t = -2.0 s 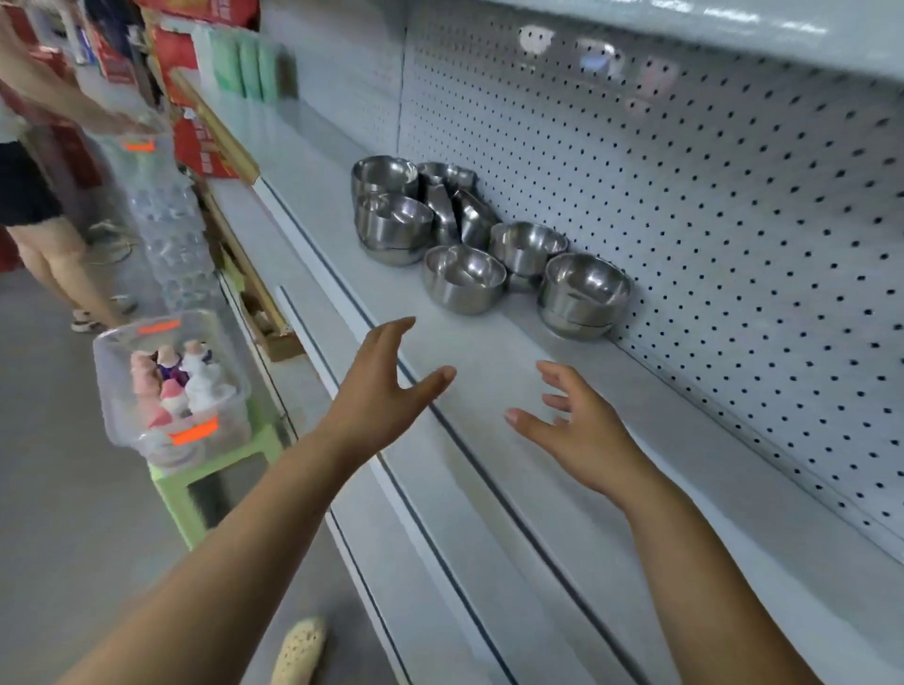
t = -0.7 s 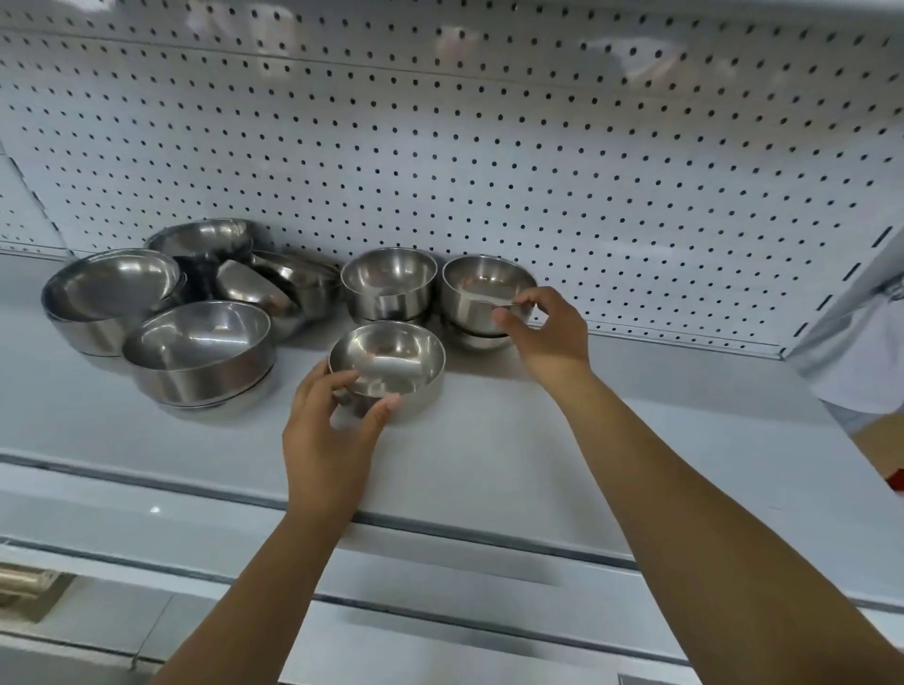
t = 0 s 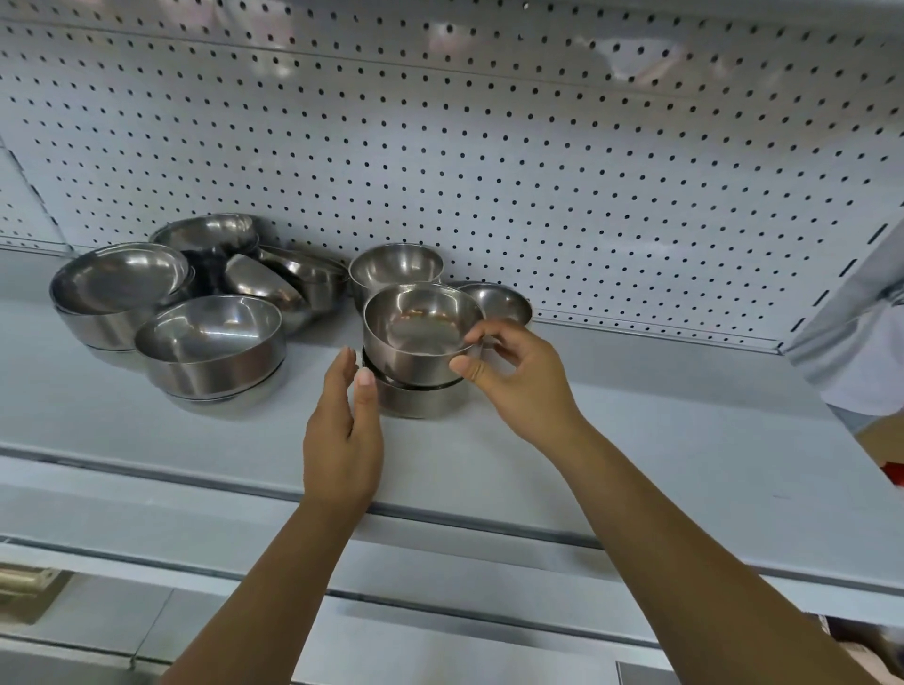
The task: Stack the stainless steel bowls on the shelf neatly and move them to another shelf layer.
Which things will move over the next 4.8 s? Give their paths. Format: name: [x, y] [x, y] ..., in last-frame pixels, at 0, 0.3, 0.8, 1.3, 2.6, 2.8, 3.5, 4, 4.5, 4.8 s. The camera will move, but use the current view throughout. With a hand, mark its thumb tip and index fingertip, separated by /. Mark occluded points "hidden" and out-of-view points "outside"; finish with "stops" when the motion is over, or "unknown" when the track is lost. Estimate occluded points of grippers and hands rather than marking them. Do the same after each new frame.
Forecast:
deep straight-sided steel bowl: [417, 394] [418, 397] [451, 408] [473, 409] [475, 411] [475, 412] [476, 418] [612, 484] outside outside
deep straight-sided steel bowl: [421, 335] [419, 341] [459, 354] [485, 360] [485, 384] [487, 384] [490, 392] [670, 478] outside hidden
deep straight-sided steel bowl: [395, 268] [395, 268] [395, 268] [399, 279] [485, 322] [486, 323] [484, 329] [598, 368] outside outside
left hand: [360, 373]/[348, 347] [360, 373]/[358, 344] [367, 389]/[399, 382] [393, 301]/[370, 265] [443, 345]/[444, 319] [447, 347]/[445, 315] [450, 329]/[450, 310] [576, 375]/[569, 353] outside unknown
right hand: [452, 361]/[466, 345] [446, 369]/[456, 346] [440, 413]/[507, 322] [456, 418]/[531, 329] [457, 416]/[530, 328] [458, 417]/[532, 328] [450, 429]/[533, 331] [587, 506]/[686, 373] outside unknown

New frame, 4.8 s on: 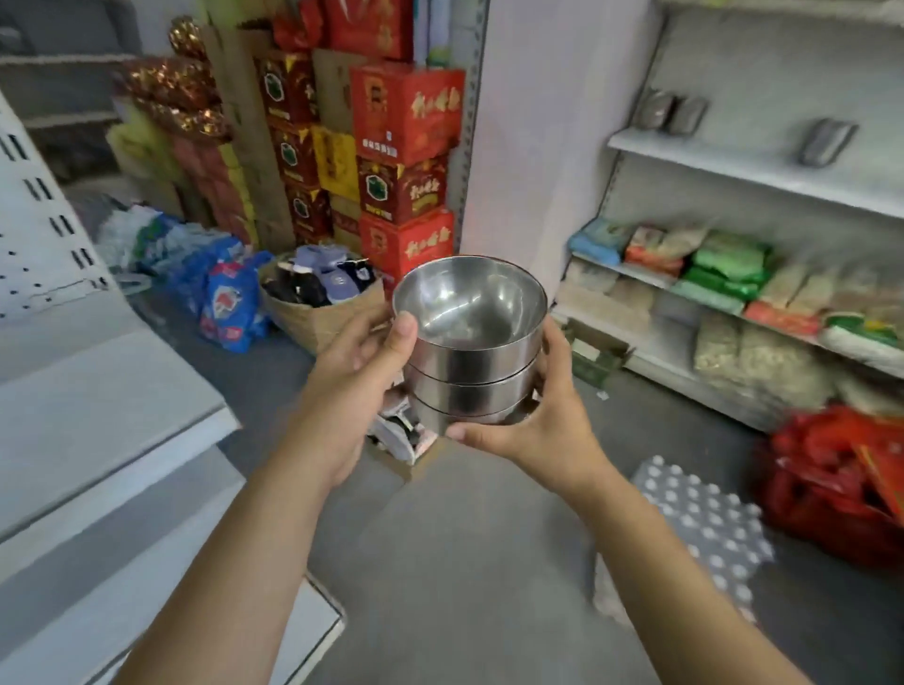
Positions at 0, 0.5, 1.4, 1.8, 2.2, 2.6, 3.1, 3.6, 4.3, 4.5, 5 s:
deep straight-sided steel bowl: [469, 415] [635, 296] [720, 173] [795, 154] [793, 152] [799, 129] [844, 142] [873, 163] [871, 161] [872, 158] [881, 142]
deep straight-sided steel bowl: [470, 390] [642, 277] [730, 161] [805, 144] [801, 143] [808, 121] [853, 135] [880, 156] [878, 153] [880, 150] [887, 134]
deep straight-sided steel bowl: [470, 318] [655, 230] [751, 134] [825, 119] [816, 124] [826, 105] [870, 121] [893, 141] [890, 138] [891, 136] [896, 122]
left hand: [418, 309]/[412, 305] [606, 212]/[614, 224] [722, 116]/[725, 136] [796, 107]/[797, 125] [799, 114]/[793, 127] [806, 98]/[808, 103] [850, 118]/[852, 120] [846, 158]/[834, 158] [826, 174]/[811, 172] [826, 172]/[811, 172] [821, 167]/[814, 159]
right hand: [450, 439]/[529, 305] [610, 326]/[699, 243] [704, 194]/[779, 152] [780, 170]/[849, 136] [780, 169]/[836, 143] [787, 146]/[839, 127] [831, 157]/[871, 149] [859, 168]/[900, 161] [854, 162]/[896, 161] [856, 159]/[890, 160] [851, 163]/[867, 159]

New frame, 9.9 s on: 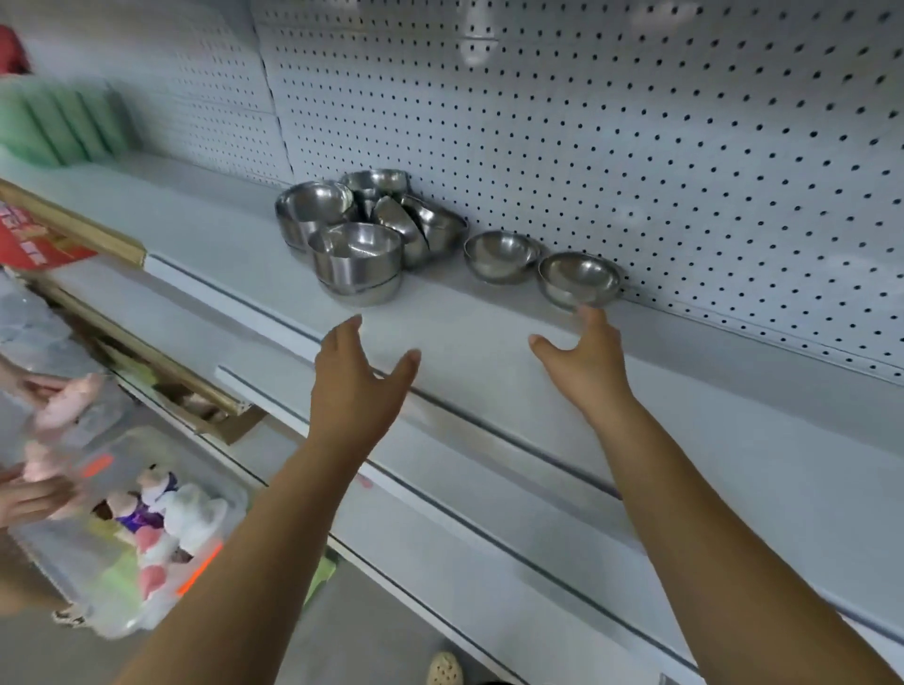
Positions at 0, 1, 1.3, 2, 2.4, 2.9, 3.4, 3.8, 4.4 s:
small shallow steel bowl: [578, 280] [472, 315] [466, 317] [469, 317] [464, 338] [471, 330] [451, 312] stops
small shallow steel bowl: [500, 256] [500, 256] [500, 256] [492, 241] [460, 287] [469, 301] [447, 288] stops
small shallow steel bowl: [435, 220] [435, 220] [435, 220] [435, 220] [435, 220] [435, 220] [435, 220] [431, 215] [440, 194]
left hand: [416, 347]/[356, 311] [418, 266]/[432, 268] [414, 266]/[442, 284] [409, 264]/[440, 286] [401, 263]/[433, 275] [473, 322]/[436, 267] [471, 313]/[414, 255] stops
right hand: [533, 332]/[576, 301] [478, 343]/[487, 317] [512, 282]/[515, 261] [506, 267]/[515, 255] [483, 308]/[488, 290] [510, 291]/[511, 269] [445, 215]/[450, 214] [440, 221]/[445, 224] [467, 193]/[464, 192]

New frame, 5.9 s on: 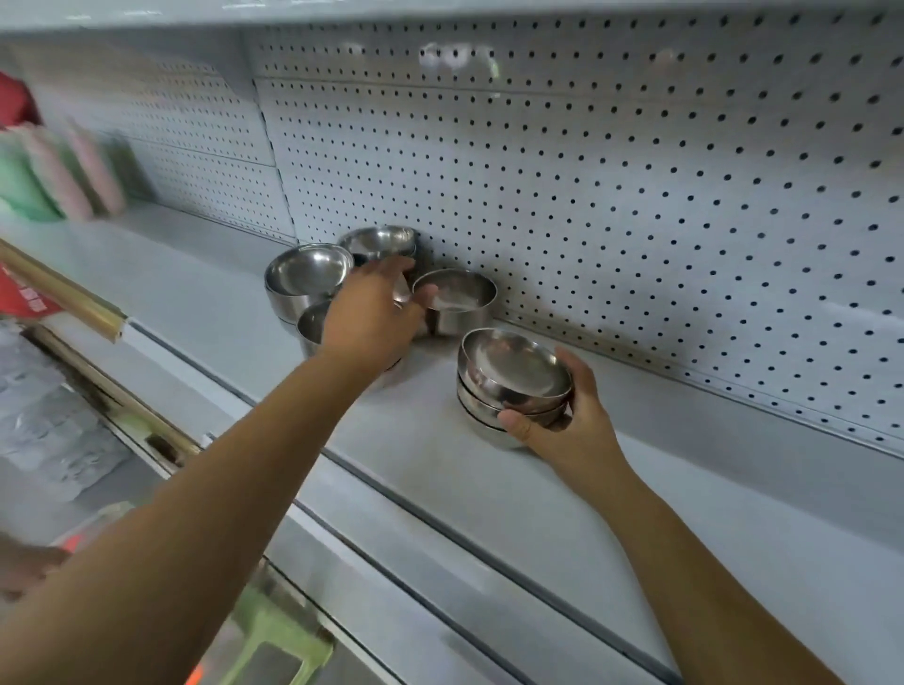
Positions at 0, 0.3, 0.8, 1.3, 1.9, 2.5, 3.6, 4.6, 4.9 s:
small shallow steel bowl: [506, 422] [510, 418] [511, 405] [509, 409] [509, 412] [507, 410] [440, 392] [426, 393] [424, 393]
small shallow steel bowl: [508, 404] [513, 400] [513, 388] [512, 391] [511, 398] [510, 396] [444, 379] [432, 380] [431, 381]
small shallow steel bowl: [514, 370] [520, 364] [520, 352] [517, 353] [516, 380] [511, 379] [422, 358] [397, 356] [400, 358]
small shallow steel bowl: [401, 292] [414, 308] [412, 291] [427, 240] [518, 337] [515, 341] [457, 329] [447, 331] [444, 350]
small shallow steel bowl: [308, 271] [308, 271] [308, 271] [308, 271] [308, 271] [308, 271] [298, 262] [372, 241] [408, 299]
left hand: [432, 287]/[410, 262] [430, 293]/[407, 260] [423, 292]/[415, 277] [419, 264]/[402, 251] [497, 350]/[482, 344] [483, 360]/[476, 328] [340, 292]/[336, 297] [384, 276]/[389, 271] [414, 318]/[415, 319]
right hand: [502, 422]/[545, 347] [498, 419]/[545, 344] [500, 412]/[544, 340] [502, 409]/[549, 330] [506, 407]/[571, 331] [488, 423]/[561, 335] [416, 401]/[496, 345] [403, 392]/[484, 340] [407, 387]/[491, 348]

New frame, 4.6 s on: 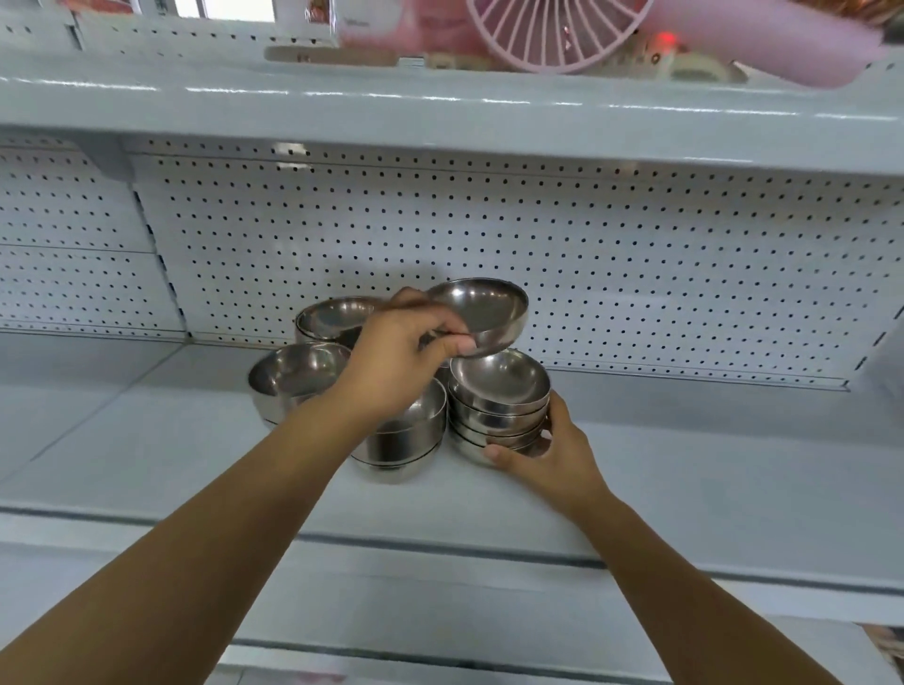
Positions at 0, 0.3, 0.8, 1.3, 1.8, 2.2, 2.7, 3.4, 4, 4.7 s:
small shallow steel bowl: [494, 446] [490, 448] [491, 448] [493, 449] [494, 448] [551, 443] outside hidden hidden hidden
small shallow steel bowl: [496, 432] [493, 434] [493, 434] [495, 434] [495, 434] [552, 430] outside hidden hidden hidden
small shallow steel bowl: [497, 417] [496, 418] [495, 416] [496, 415] [497, 415] [554, 411] outside hidden hidden hidden
small shallow steel bowl: [499, 383] [499, 402] [498, 398] [498, 398] [498, 397] [555, 390] outside hidden hidden hidden
small shallow steel bowl: [475, 315] [503, 360] [501, 363] [502, 362] [505, 363] [583, 354] outside hidden hidden hidden
left hand: [467, 345]/[467, 340] [491, 377]/[490, 379] [486, 384]/[483, 388] [488, 390]/[471, 377] [489, 390]/[474, 374] [555, 389]/[524, 347] outside unknown
right hand: [482, 452]/[523, 383] [487, 445]/[527, 388] [494, 437]/[531, 385] [491, 441]/[534, 392] [484, 462]/[532, 386] [538, 462]/[571, 392] outside unknown

